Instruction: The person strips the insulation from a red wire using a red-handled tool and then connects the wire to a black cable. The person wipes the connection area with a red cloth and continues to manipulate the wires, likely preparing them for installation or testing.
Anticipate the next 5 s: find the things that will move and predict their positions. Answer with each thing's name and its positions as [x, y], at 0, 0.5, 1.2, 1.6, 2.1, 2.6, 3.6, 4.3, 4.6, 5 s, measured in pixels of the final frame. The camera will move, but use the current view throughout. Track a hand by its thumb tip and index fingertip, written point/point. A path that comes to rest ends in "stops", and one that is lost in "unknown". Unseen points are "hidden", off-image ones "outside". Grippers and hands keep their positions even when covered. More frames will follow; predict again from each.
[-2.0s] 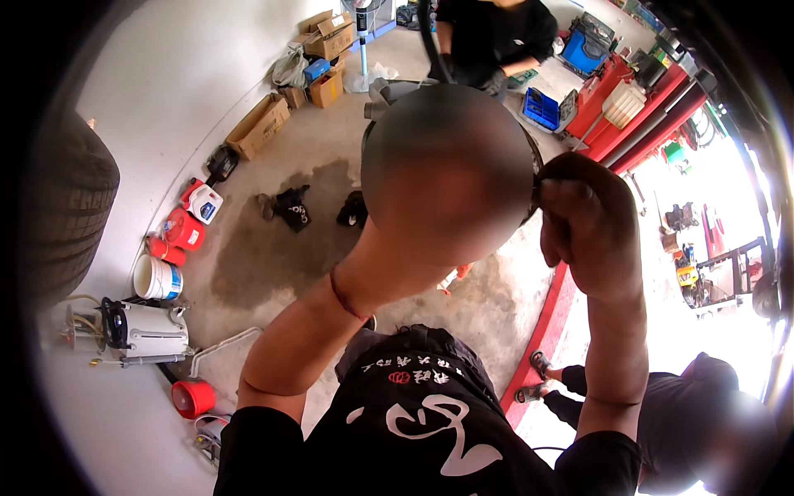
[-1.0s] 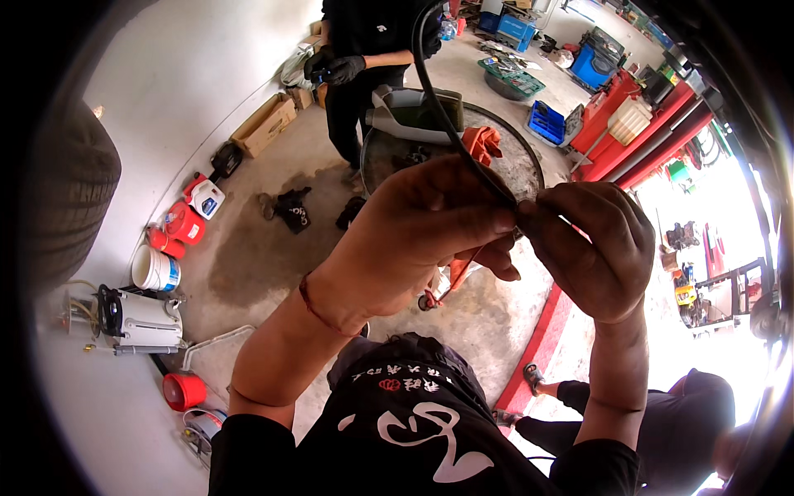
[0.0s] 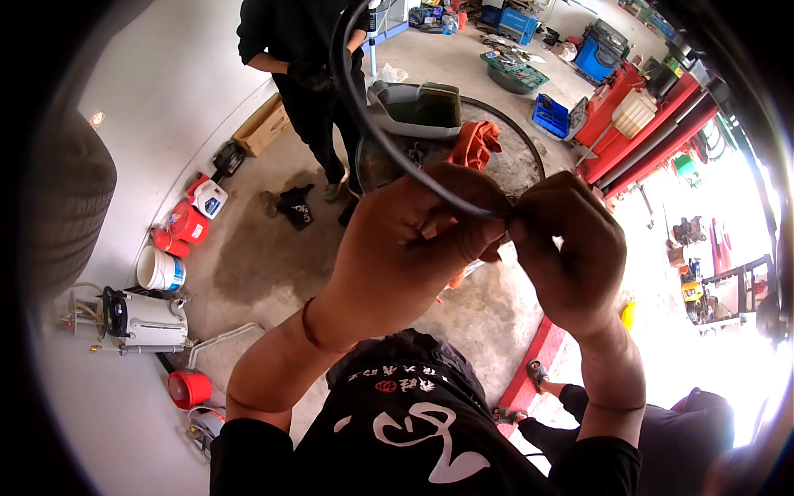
black cable: [378, 136] [414, 121] [403, 134] [401, 146] [407, 151] [393, 149] [367, 142] [358, 165] [358, 132] [365, 148]
red wire with connector: [446, 287] [457, 284] hidden hidden hidden hidden hidden hidden [413, 336] [415, 333]
left hand: [494, 228]/[498, 202] [482, 217]/[487, 196] [463, 227]/[462, 211] [463, 227]/[466, 205] [461, 223]/[462, 205] [455, 221]/[460, 202] [451, 228]/[452, 211] [467, 238]/[472, 224] [450, 232]/[451, 214] [461, 232]/[459, 216]
right hand: [511, 228]/[525, 220] [516, 212]/[523, 189] [493, 218]/[495, 197] [503, 215]/[483, 209] [492, 220]/[478, 234] [496, 216]/[478, 241] [476, 246]/[478, 217] [490, 229]/[475, 239] [494, 240]/[498, 210] [483, 256]/[479, 231]

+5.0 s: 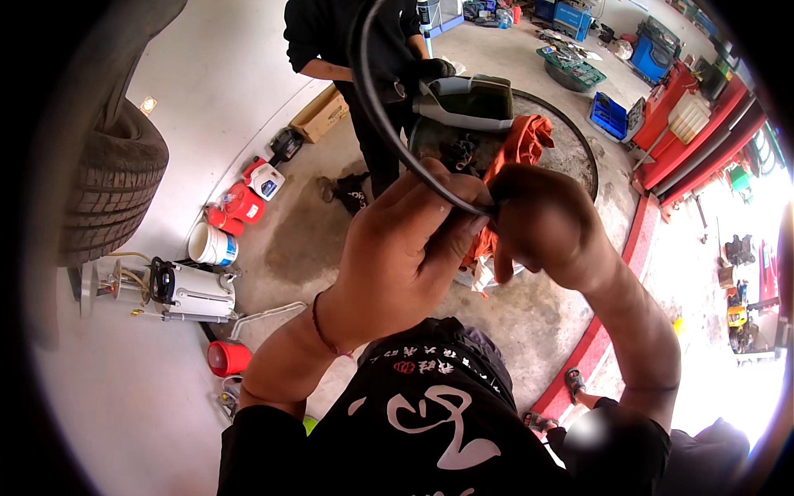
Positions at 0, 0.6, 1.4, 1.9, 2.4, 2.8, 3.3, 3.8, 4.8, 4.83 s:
black cable: [385, 130] [404, 107] [398, 123] [376, 135] [360, 122] [417, 68] [415, 74] [415, 91] [329, 46] [329, 46]
red wire with connector: [426, 312] [430, 308] [444, 301] hidden hidden hidden hidden hidden [359, 196] [347, 194]
red cloth: [509, 174] [509, 174] [509, 174] [509, 174] [509, 174] [509, 174] [509, 174] [509, 174] [514, 192] [511, 194]
left hand: [479, 215]/[478, 199] [476, 213]/[482, 205] [479, 219]/[474, 215] [460, 220]/[463, 208] [447, 230]/[442, 212] [419, 237]/[398, 221] [404, 245]/[394, 234] [408, 237]/[423, 219] [372, 203]/[406, 141] [369, 201]/[402, 141]
right hand: [501, 240]/[499, 215] [513, 218]/[507, 194] [501, 225]/[511, 213] [502, 224]/[483, 234] [462, 228]/[462, 195] [396, 200]/[398, 173] [392, 197]/[392, 176] [418, 167]/[408, 166] [503, 217]/[509, 211] [513, 215]/[520, 212]

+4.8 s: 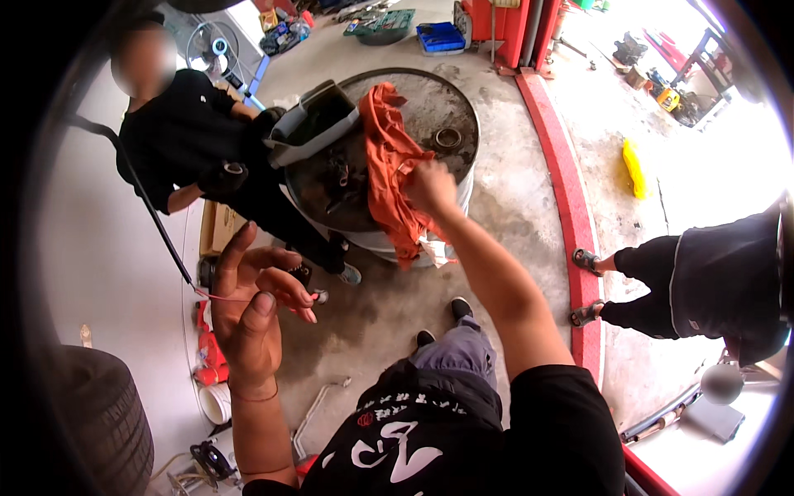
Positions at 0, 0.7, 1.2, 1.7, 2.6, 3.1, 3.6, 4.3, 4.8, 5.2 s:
red wire with connector: [248, 299] [291, 322] [321, 320] hidden hidden hidden hidden hidden hidden hidden
red cloth: [395, 171] [394, 150] [430, 150] [734, 341] [429, 411] hidden [450, 309] [489, 185] [494, 221] [428, 225]
left hand: [265, 292]/[257, 217] [270, 290]/[256, 235] [274, 285]/[265, 231] [250, 224]/[300, 194] [322, 197]/[342, 194] [372, 252]/[359, 186] [297, 239]/[307, 160] [321, 233]/[314, 142] [317, 224]/[329, 157] [291, 196]/[313, 131]
right hand: [418, 182]/[423, 175] [455, 135]/[462, 128] [387, 202]/[389, 196] [436, 133]/[424, 127] [490, 134]/[439, 120] [365, 227]/[398, 164] [340, 222]/[335, 145] [338, 170]/[295, 134] [347, 216]/[317, 175] [347, 216]/[354, 172]

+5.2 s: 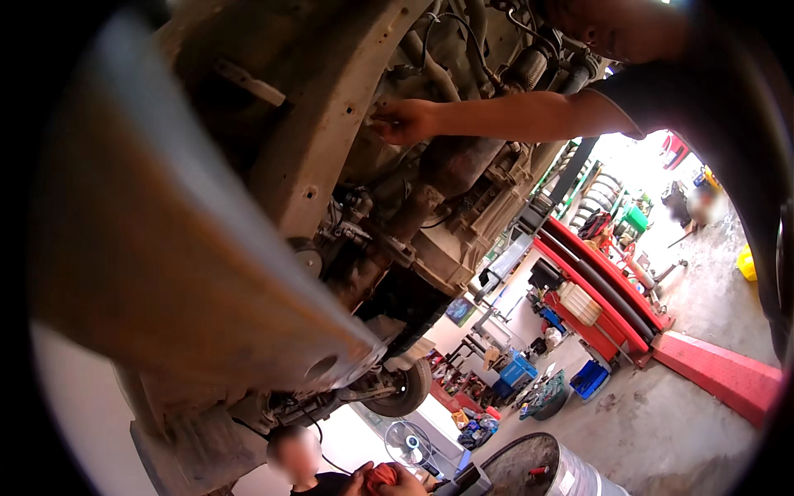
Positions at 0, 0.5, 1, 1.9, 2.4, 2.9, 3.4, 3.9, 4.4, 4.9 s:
red cloth: [380, 479] outside outside outside outside outside outside outside outside [386, 487]
left hand: [359, 476]/[374, 467] [344, 468]/[365, 459] [351, 479]/[373, 472] [347, 473]/[364, 468] [347, 476]/[363, 468] [347, 478]/[364, 470] [347, 475]/[366, 469] [341, 481]/[361, 475] [350, 490]/[356, 482] outside/[367, 494]
right hand: [376, 487]/[378, 475] [396, 481]/[401, 465] [375, 486]/[381, 478] [366, 484]/[372, 475] [370, 484]/[373, 475] [383, 481]/[380, 479] [368, 485]/[375, 479] [464, 475]/[463, 474] [489, 478]/[496, 472] outside

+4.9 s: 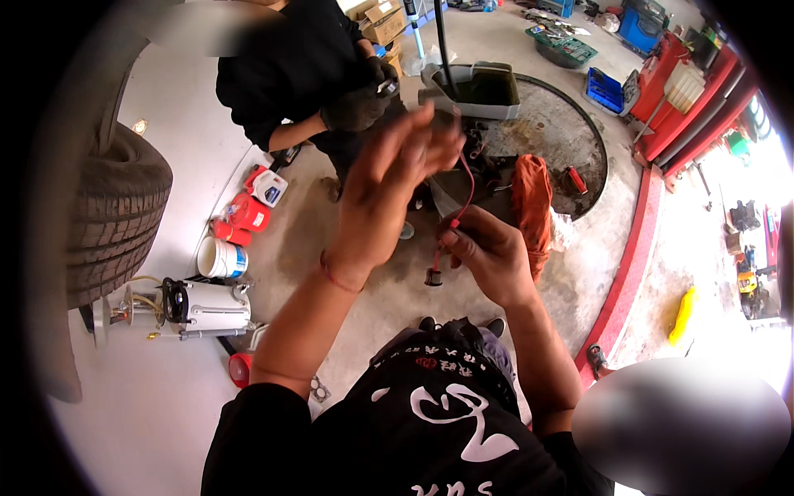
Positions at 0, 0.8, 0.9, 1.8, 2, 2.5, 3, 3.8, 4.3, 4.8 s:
black cable: [443, 50] [468, 56] [453, 59] [462, 62] [457, 64] [456, 57] [423, 67] [413, 72] [436, 68] [447, 66]
red wire with connector: [469, 198] [470, 239] [470, 241] [491, 261] [503, 264] [526, 212] [496, 266] [509, 273] [514, 265] [520, 217]
left hand: [426, 151]/[437, 118] [451, 289]/[459, 278] [450, 289]/[459, 278] [501, 179]/[515, 174] [518, 194]/[516, 189] [528, 183]/[546, 180] [487, 168]/[507, 180] [482, 184]/[496, 181] [487, 168]/[501, 182] [484, 162]/[510, 176]
right hand: [446, 236]/[444, 228] [483, 170]/[466, 183] [483, 176]/[469, 185] [501, 228]/[487, 212] [514, 229]/[503, 214] [526, 221]/[544, 203] [517, 228]/[515, 206] [511, 231]/[519, 209] [518, 231]/[522, 208] [523, 230]/[527, 210]

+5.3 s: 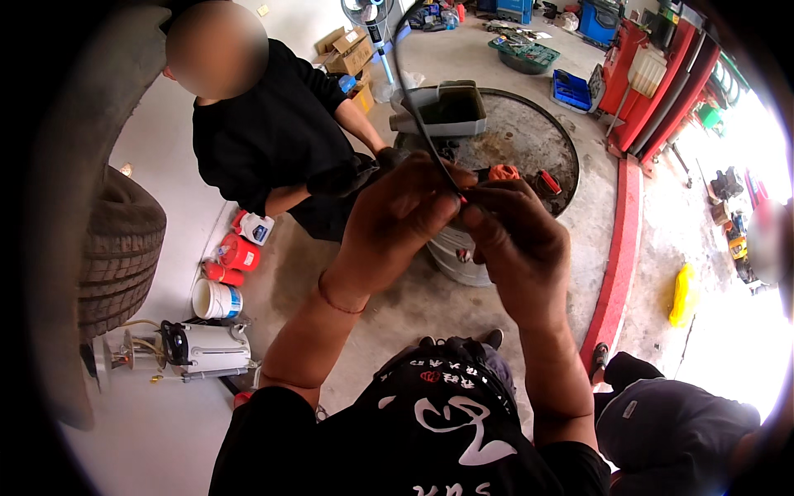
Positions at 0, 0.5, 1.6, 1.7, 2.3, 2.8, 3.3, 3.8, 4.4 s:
black cable: [413, 109] [334, 123] [338, 110] [342, 108] [405, 94] [452, 79] [456, 81] [460, 81] [495, 79]
red wire with connector: [464, 203] [353, 255] [356, 244] [354, 181] [401, 195] [403, 187] [400, 181] [401, 175] [413, 170]
red lighter: [548, 182] [548, 182] hidden hidden [464, 197] [442, 181] [432, 170] [433, 164] [473, 108]
left hand: [446, 201]/[459, 181] [333, 212]/[352, 187] [324, 200]/[347, 182] [338, 195]/[360, 182] [402, 209]/[396, 200] [406, 206]/[392, 189] [401, 199]/[392, 183] [406, 196]/[391, 176] [417, 192]/[405, 174]
right hand: [464, 224]/[468, 197] [494, 233]/[496, 216] [538, 176]/[546, 175] [543, 176]/[547, 180] [474, 196]/[455, 186] [447, 153]/[446, 183] [440, 152]/[442, 178] [442, 149]/[443, 177] [444, 121]/[429, 129]

